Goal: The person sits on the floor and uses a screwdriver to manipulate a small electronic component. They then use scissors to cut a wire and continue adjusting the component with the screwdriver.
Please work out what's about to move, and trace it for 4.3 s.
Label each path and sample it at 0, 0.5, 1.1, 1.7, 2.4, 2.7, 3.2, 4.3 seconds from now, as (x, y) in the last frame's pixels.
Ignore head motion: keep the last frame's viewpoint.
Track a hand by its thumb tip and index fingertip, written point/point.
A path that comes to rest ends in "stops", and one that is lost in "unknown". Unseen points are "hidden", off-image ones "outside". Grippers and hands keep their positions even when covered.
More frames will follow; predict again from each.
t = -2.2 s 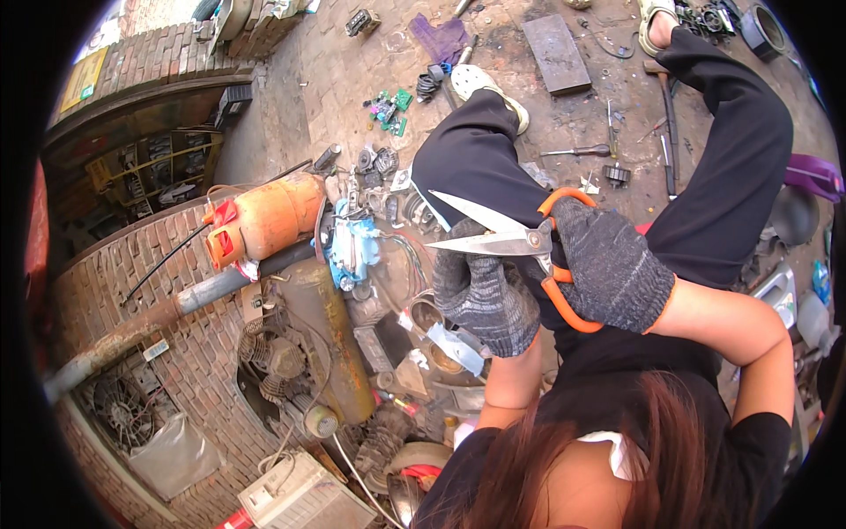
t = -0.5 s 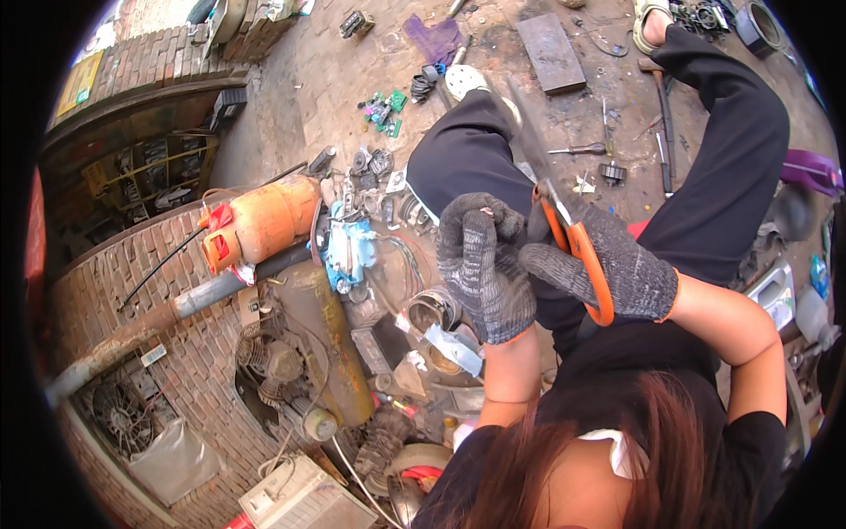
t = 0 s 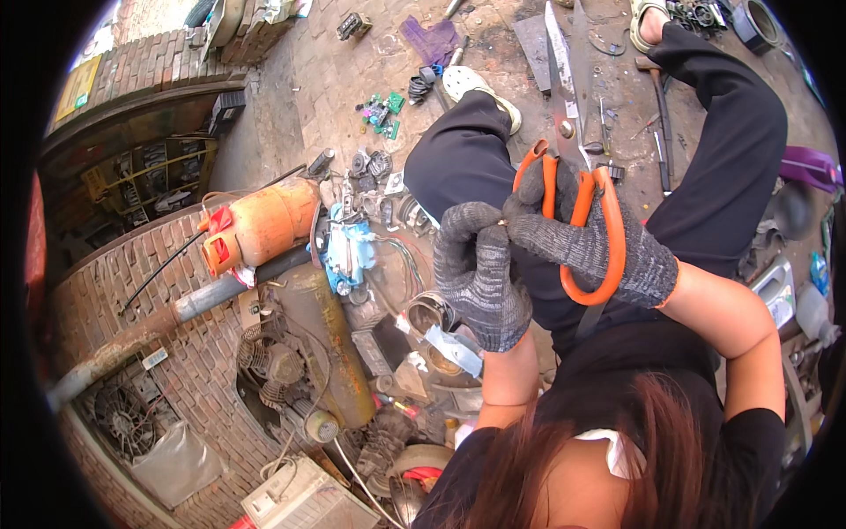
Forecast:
orange-handled scissors: (568, 138) (583, 180) (583, 128) (571, 129) (538, 216) (535, 225) (523, 236) (528, 247)
left hand: (487, 231)/(477, 217) (493, 236)/(487, 215) (504, 241)/(485, 217) (516, 243)/(485, 222) (488, 237)/(462, 212) (487, 238)/(455, 224) (478, 241)/(407, 244) (478, 254)/(417, 244)
right hand: (533, 253)/(511, 217) (534, 240)/(525, 191) (540, 243)/(531, 197) (547, 227)/(534, 183) (566, 258)/(560, 178) (562, 265)/(563, 187) (549, 274)/(548, 209) (548, 276)/(560, 241)

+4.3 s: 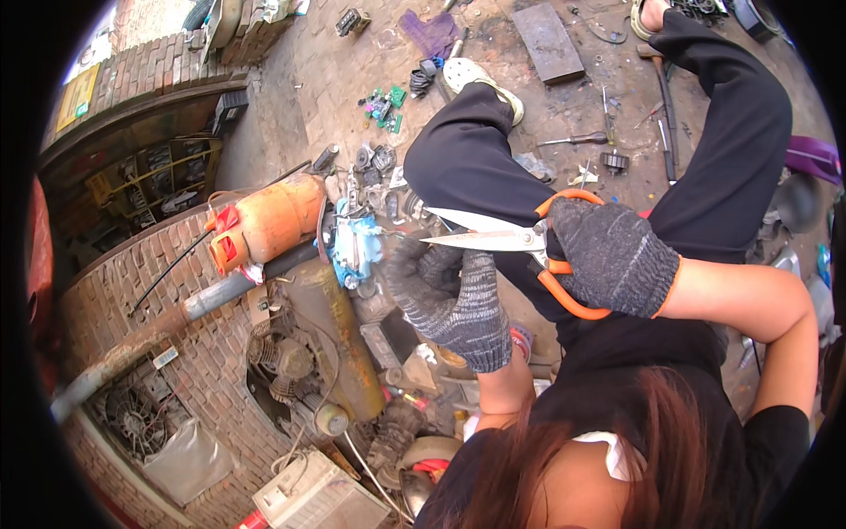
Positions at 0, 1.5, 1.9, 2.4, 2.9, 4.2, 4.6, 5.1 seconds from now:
orange-handled scissors: (529, 239) (601, 147) (612, 168) (622, 131) (632, 102) stops
bent screwdriver with black and yellow handle: (607, 120) (607, 120) (607, 120) (607, 120) (607, 120) (594, 92) (645, 113) (622, 191)
small copper-wound electronic component: hidden hidden hidden hidden hidden hidden (571, 155) (558, 174)
left hand: (477, 247)/(416, 239) (538, 178)/(534, 166) (605, 218)/(618, 206) (623, 206)/(636, 191) (621, 199)/(635, 181) (646, 169)/(657, 145) (574, 159)/(571, 154) (557, 180)/(552, 172)
right hand: (549, 268)/(561, 233) (615, 187)/(626, 153) (631, 188)/(640, 169) (636, 148)/(646, 132) (634, 129)/(646, 115) (592, 99)/(597, 100) (652, 128)/(634, 117) (644, 214)/(613, 176)

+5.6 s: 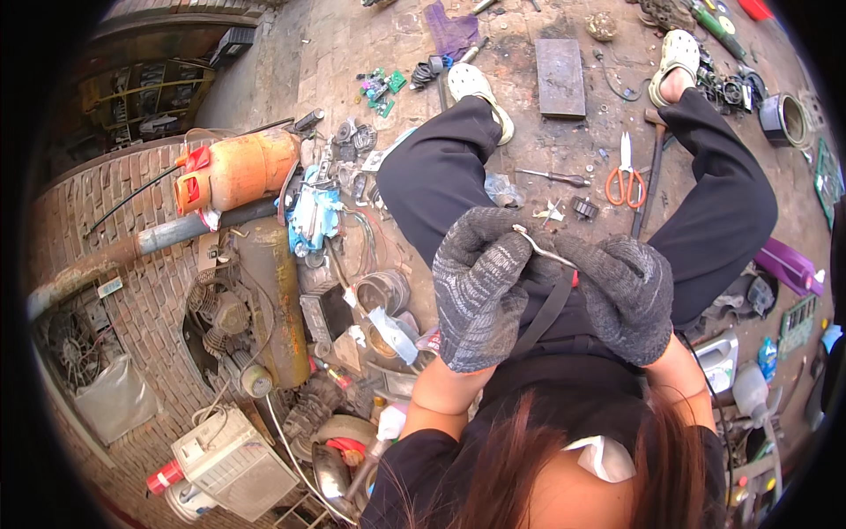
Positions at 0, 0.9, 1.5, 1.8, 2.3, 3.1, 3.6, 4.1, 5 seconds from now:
bent screwdriver with black and yellow handle: (568, 263) (554, 256) (543, 231) (574, 225) (569, 240) (587, 238) (550, 246) (545, 249) (538, 250)
small copper-wound electronic component: (518, 229) (506, 218) (510, 198) (509, 201) (538, 240) (528, 235) (489, 210) (492, 211) (488, 218)
left hand: (518, 242)/(514, 229) (509, 230)/(504, 219) (519, 210)/(513, 205) (513, 212)/(506, 194) (534, 250)/(525, 222) (513, 231)/(524, 212) (474, 217)/(487, 197) (476, 217)/(489, 197) (467, 216)/(479, 206)
right hand: (584, 281)/(564, 244) (573, 282)/(559, 246) (562, 260)/(553, 225) (572, 245)/(559, 217) (557, 246)/(548, 209) (552, 251)/(557, 195) (565, 274)/(552, 250) (559, 273)/(549, 254) (553, 278)/(543, 257)

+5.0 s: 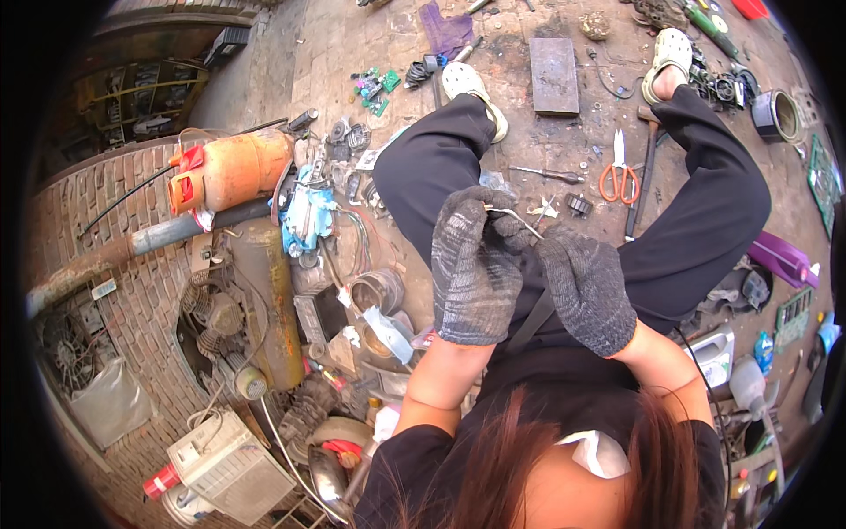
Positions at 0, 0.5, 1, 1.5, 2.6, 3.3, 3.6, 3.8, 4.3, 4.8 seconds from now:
bent screwdriver with black and yellow handle: (539, 237) (530, 234) (542, 231) (540, 226) (561, 235) (597, 210) (589, 203) (593, 199) (587, 156) (621, 86)
small copper-wound electronic component: (488, 208) (486, 201) (495, 200) (496, 196) (507, 209) (532, 212) (539, 214) (544, 209) hidden hidden
left hand: (467, 205)/(479, 196) (469, 202)/(480, 193) (478, 198)/(489, 189) (480, 195)/(488, 185) (483, 208)/(503, 197) (511, 214)/(516, 195) (517, 218)/(515, 192) (515, 213)/(522, 187) (512, 175)/(518, 157) (515, 112)/(519, 103)
right hand: (552, 269)/(541, 247) (540, 277)/(530, 242) (546, 246)/(545, 234) (545, 240)/(546, 231) (567, 259)/(565, 245) (556, 225)/(556, 204) (548, 226)/(546, 209) (555, 215)/(550, 202) (577, 159)/(564, 164) (613, 61)/(612, 64)

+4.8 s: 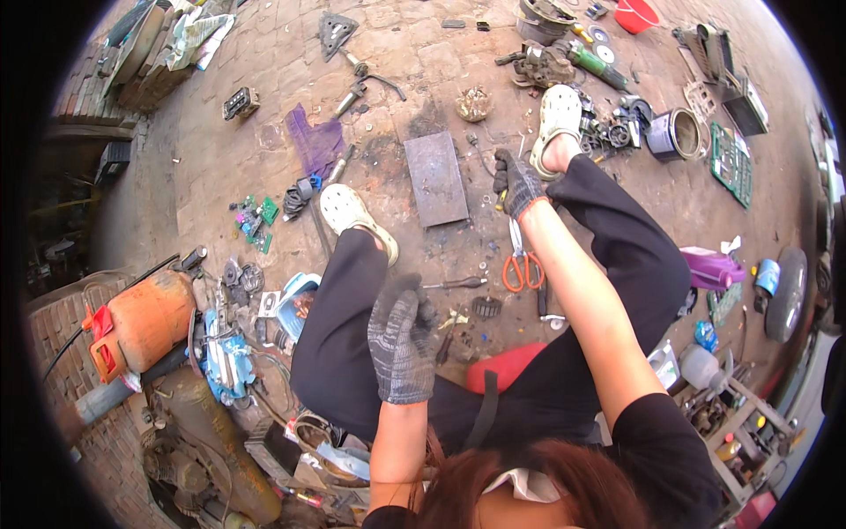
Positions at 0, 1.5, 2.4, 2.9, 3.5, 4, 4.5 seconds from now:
bent screwdriver with black and yellow handle: (510, 179) (455, 182) (480, 262) (470, 198) (442, 181) (450, 219) (494, 333)
left hand: (410, 297)/(411, 278) (446, 302)/(439, 291) (444, 317)/(430, 297) (405, 294)/(398, 279) (414, 309)/(401, 292) (413, 295)/(396, 276) (465, 363)/(454, 352)
right hand: (498, 152)/(498, 156) (440, 190)/(448, 189) (463, 267)/(461, 270) (454, 204)/(458, 202) (440, 190)/(443, 184) (449, 217)/(439, 223) (482, 347)/(466, 351)

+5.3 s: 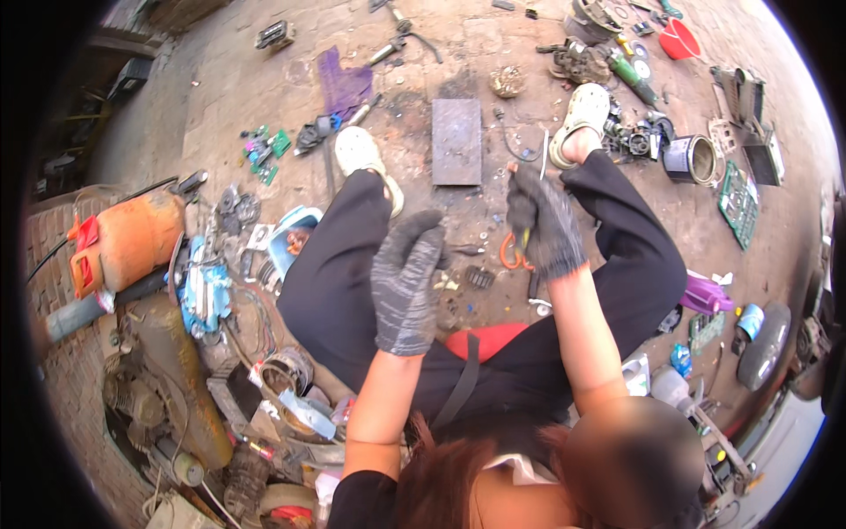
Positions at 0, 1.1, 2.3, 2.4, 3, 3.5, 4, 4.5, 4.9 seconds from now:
bent screwdriver with black and yellow handle: (539, 183) (459, 136) (516, 376) (496, 384) (480, 376) (459, 374) (451, 366) (453, 363) (450, 371)
small copper-wound electronic component: hidden hidden (430, 380) (432, 392) (425, 394) (417, 382) (414, 370) (404, 362) (404, 375)
left hand: (437, 236)/(438, 219) (451, 250)/(447, 231) (410, 395)/(431, 360) (412, 406)/(431, 370) (405, 408)/(420, 370) (398, 393)/(413, 362) (397, 381)/(410, 350) (384, 368)/(397, 347) (384, 380)/(395, 358)
right hand: (520, 172)/(515, 177) (457, 144)/(456, 138) (509, 398)/(495, 376) (494, 399)/(494, 385) (484, 396)/(482, 382) (458, 392)/(460, 387) (453, 388)/(451, 378) (452, 378)/(456, 364) (460, 390)/(453, 375)

